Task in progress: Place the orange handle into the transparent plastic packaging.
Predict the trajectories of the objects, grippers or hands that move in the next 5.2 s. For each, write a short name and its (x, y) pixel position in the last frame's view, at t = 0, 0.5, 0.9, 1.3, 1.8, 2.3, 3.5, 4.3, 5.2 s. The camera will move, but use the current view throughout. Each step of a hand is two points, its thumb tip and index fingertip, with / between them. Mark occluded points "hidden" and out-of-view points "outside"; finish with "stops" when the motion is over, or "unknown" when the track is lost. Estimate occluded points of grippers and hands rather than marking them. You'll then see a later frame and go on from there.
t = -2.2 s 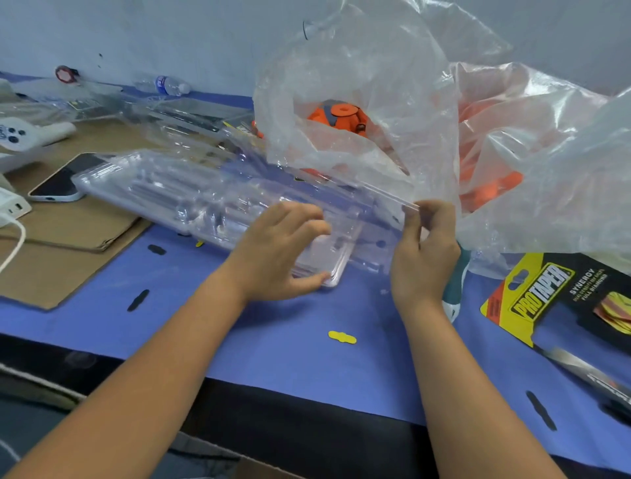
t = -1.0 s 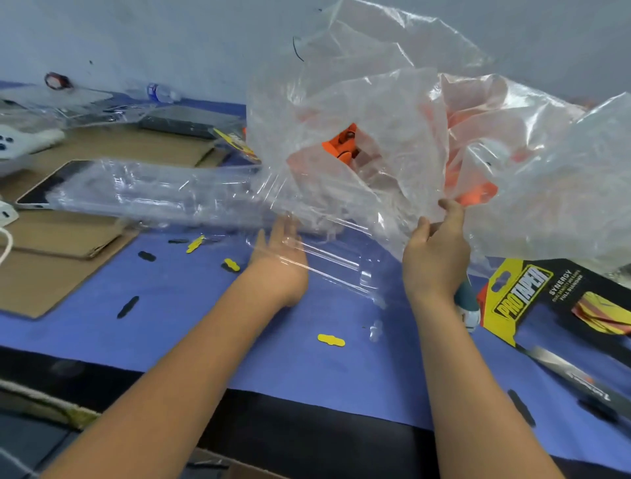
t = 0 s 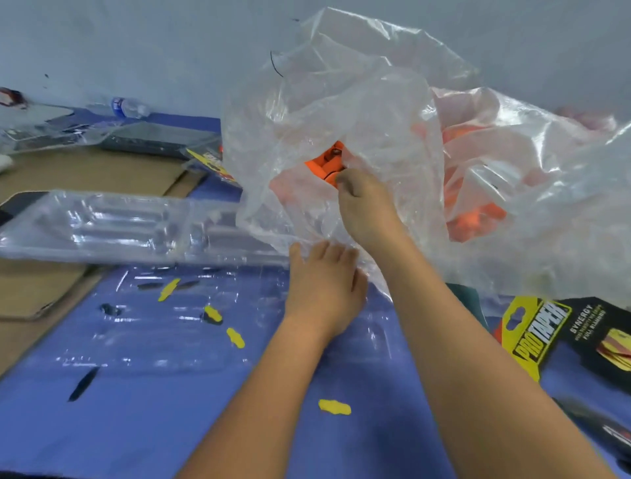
clear plastic clamshell package: (232, 318) (238, 315) (219, 319) (220, 338) (220, 338) (221, 313) (257, 308) (261, 284) (261, 284)
orange handlebar grip: (328, 163) (331, 170) (366, 199) (387, 271) (370, 262) (339, 271) (325, 309) (324, 293) (324, 293)
left hand: (358, 270)/(352, 259) (358, 266)/(353, 262) (344, 263)/(337, 240) (400, 301)/(398, 259) (316, 266)/(323, 270) (274, 277)/(298, 273) (377, 285)/(380, 270) (446, 238)/(460, 190) (427, 238)/(475, 198)
right hand: (346, 186)/(336, 189) (309, 177)/(318, 179) (409, 195)/(399, 185) (427, 260)/(445, 239) (422, 264)/(426, 262) (386, 272)/(397, 292) (541, 272)/(524, 276) (549, 216)/(534, 229) (502, 205)/(497, 176)

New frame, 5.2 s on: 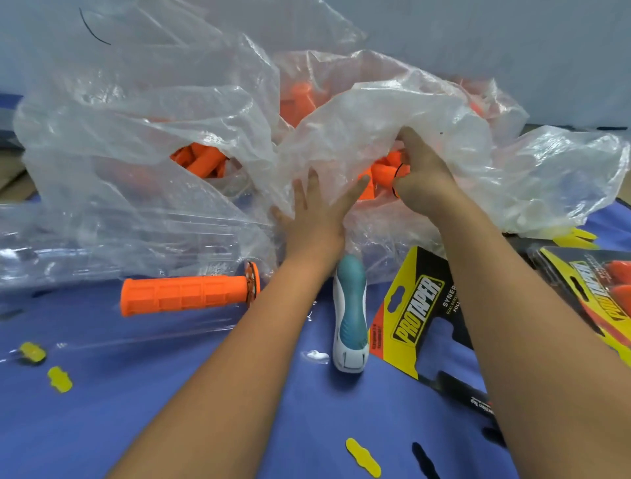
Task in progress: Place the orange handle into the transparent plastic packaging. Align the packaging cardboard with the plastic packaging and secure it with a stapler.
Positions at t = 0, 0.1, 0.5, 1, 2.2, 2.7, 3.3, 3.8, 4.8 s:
clear plastic clamshell package: (99, 296) (99, 296) (99, 296) (99, 296) (99, 296) (104, 332) (97, 332) (79, 338) (90, 346)
orange handlebar grip: (187, 293) (187, 293) (187, 293) (187, 293) (187, 293) (237, 316) (202, 331) stops
orange handlebar grip: (387, 176) (388, 175) (394, 186) (361, 169) (194, 259) (294, 214) (187, 283) (196, 283) (184, 286)
yellow and black ProTaper card: (449, 336) (449, 336) (449, 336) (449, 336) (449, 336) (449, 336) (449, 336) (449, 336) (477, 246)
large clear plastic bag of orange grips: (414, 163) (415, 161) (416, 163) (446, 158) (432, 156) stops
left hand: (320, 220)/(361, 171) (318, 220)/(360, 172) (330, 215)/(350, 184) (371, 215)/(344, 173) (180, 273)/(150, 220) (220, 289)/(238, 264) (140, 288)/(152, 252) (161, 285)/(180, 256) (347, 290)/(324, 243)
right hand: (389, 176)/(380, 146) (387, 176)/(387, 139) (408, 171)/(405, 140) (391, 145)/(377, 133) (237, 273)/(248, 250) (296, 236)/(317, 217) (250, 281)/(248, 250) (250, 279)/(244, 248) (582, 232)/(568, 219)

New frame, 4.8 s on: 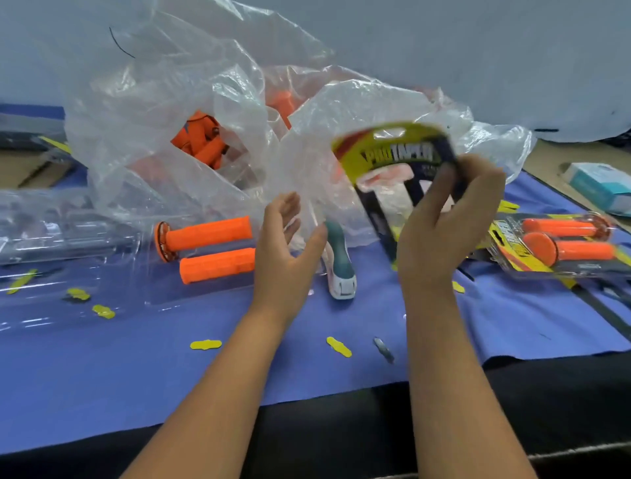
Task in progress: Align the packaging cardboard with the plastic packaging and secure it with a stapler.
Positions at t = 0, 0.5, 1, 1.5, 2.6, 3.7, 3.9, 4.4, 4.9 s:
yellow and black ProTaper card: (404, 188) (384, 184) (356, 175) (322, 172) (330, 175) (344, 175) (344, 175) (346, 175) (348, 189)
left hand: (322, 226)/(305, 196) (319, 225)/(305, 195) (308, 217)/(318, 204) (276, 210)/(258, 189) (323, 239)/(315, 219) (311, 232)/(314, 210) (311, 232)/(315, 215) (298, 217)/(313, 229) (304, 228)/(304, 233)
right hand: (457, 168)/(451, 163) (418, 198)/(414, 187) (405, 200)/(397, 182) (331, 215)/(323, 220) (326, 215)/(325, 223) (317, 230)/(315, 208) (316, 231)/(315, 206) (318, 234)/(312, 209) (322, 218)/(320, 231)

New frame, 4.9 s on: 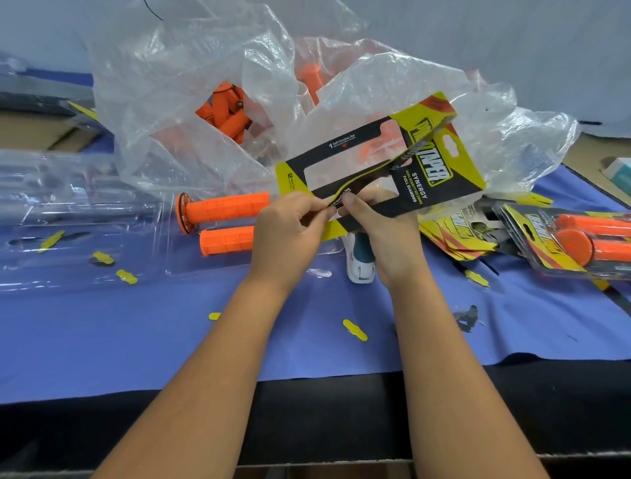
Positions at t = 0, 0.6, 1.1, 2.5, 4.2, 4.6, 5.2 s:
yellow and black ProTaper card: (380, 166) (380, 156) (342, 152) (304, 160) (324, 195) (304, 189) (286, 154)
yellow and black ProTaper card: (385, 173) (385, 172) (386, 172) (509, 147) (533, 238) stops
left hand: (327, 207)/(327, 212) (348, 217)/(333, 210) (337, 136)/(331, 161) (258, 164)/(265, 198) (307, 248)/(295, 198) (233, 217)/(250, 188) (140, 167)/(179, 160)
right hand: (347, 198)/(343, 211) (344, 199)/(351, 210) (357, 182)/(355, 181) (549, 170)/(526, 165) unknown

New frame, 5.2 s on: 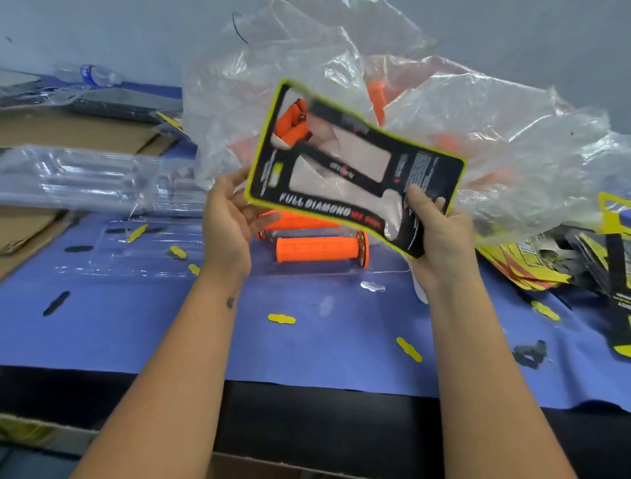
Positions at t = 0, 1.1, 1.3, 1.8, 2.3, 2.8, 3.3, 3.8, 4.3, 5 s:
clear plastic clamshell package: (235, 242) (235, 242) (235, 242) (237, 239) (237, 240) (233, 242) (239, 239) (257, 237) (263, 222) (331, 240)
orange handlebar grip: (319, 249) (319, 249) (319, 249) (319, 249) (319, 249) (321, 255) (323, 252) (319, 251) (329, 244) (307, 245)
orange handlebar grip: (299, 221) (299, 221) (299, 221) (299, 221) (299, 221) (288, 224) (298, 222) (298, 220) (309, 210) (301, 219)
yellow and black ProTaper card: (353, 170) (325, 228) (323, 230) (320, 231) (317, 234) (314, 241) (326, 237) (330, 239) (343, 232) (333, 240)
left hand: (221, 175)/(254, 170) (252, 200)/(249, 180) (260, 198)/(261, 182) (306, 227)/(278, 176) (268, 223)/(261, 180) (314, 220)/(315, 205) (345, 256)/(336, 194) (272, 204)/(259, 179) (226, 215)/(205, 196) (379, 263)/(389, 244)
right hand: (404, 191)/(403, 184) (387, 215)/(399, 192) (376, 218)/(379, 199) (343, 224)/(354, 192) (376, 220)/(388, 205) (380, 232)/(380, 216) (373, 234)/(372, 215) (393, 220)/(391, 218) (409, 221)/(408, 217) (402, 227)/(403, 227)

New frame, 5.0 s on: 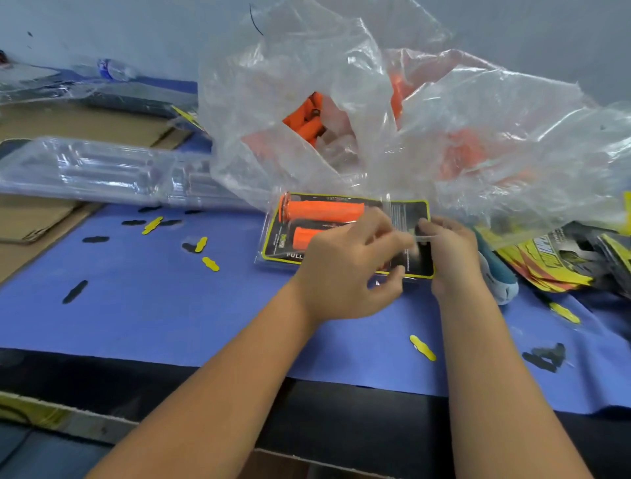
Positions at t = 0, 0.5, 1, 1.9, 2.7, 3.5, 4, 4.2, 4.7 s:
clear plastic clamshell package: (345, 235) (357, 230) (312, 190) (363, 145) (367, 140) (331, 176) (331, 176) (329, 180) (325, 175)
orange handlebar grip: (320, 240) (346, 251) (343, 211) (364, 181) (357, 199) (338, 206) (337, 204) (339, 199) (333, 200)
orange handlebar grip: (321, 211) (326, 209) (297, 200) (340, 139) (335, 146) (317, 165) (317, 164) (317, 164) (309, 164)
yellow and black ProTaper card: (347, 235) (357, 230) (312, 187) (366, 143) (369, 137) (333, 173) (333, 174) (332, 178) (327, 174)
teal and white stapler: (496, 269) (496, 269) (496, 269) (496, 269) (496, 269) (501, 273) (413, 264) (391, 210) (384, 229)
left hand: (395, 260)/(405, 240) (361, 260)/(392, 207) (273, 172)/(274, 161) (302, 186)/(315, 190) (328, 203)/(330, 195) (318, 206)/(314, 207) (318, 206)/(313, 207) (321, 200)/(313, 205) (314, 202)/(310, 204)
right hand: (416, 224)/(418, 224) (454, 197)/(408, 200) (376, 211)/(366, 216) (355, 216)/(353, 210) (387, 197)/(391, 212) (458, 226)/(475, 215) (392, 265)/(415, 267) (389, 205)/(363, 204) (406, 204)/(371, 204)

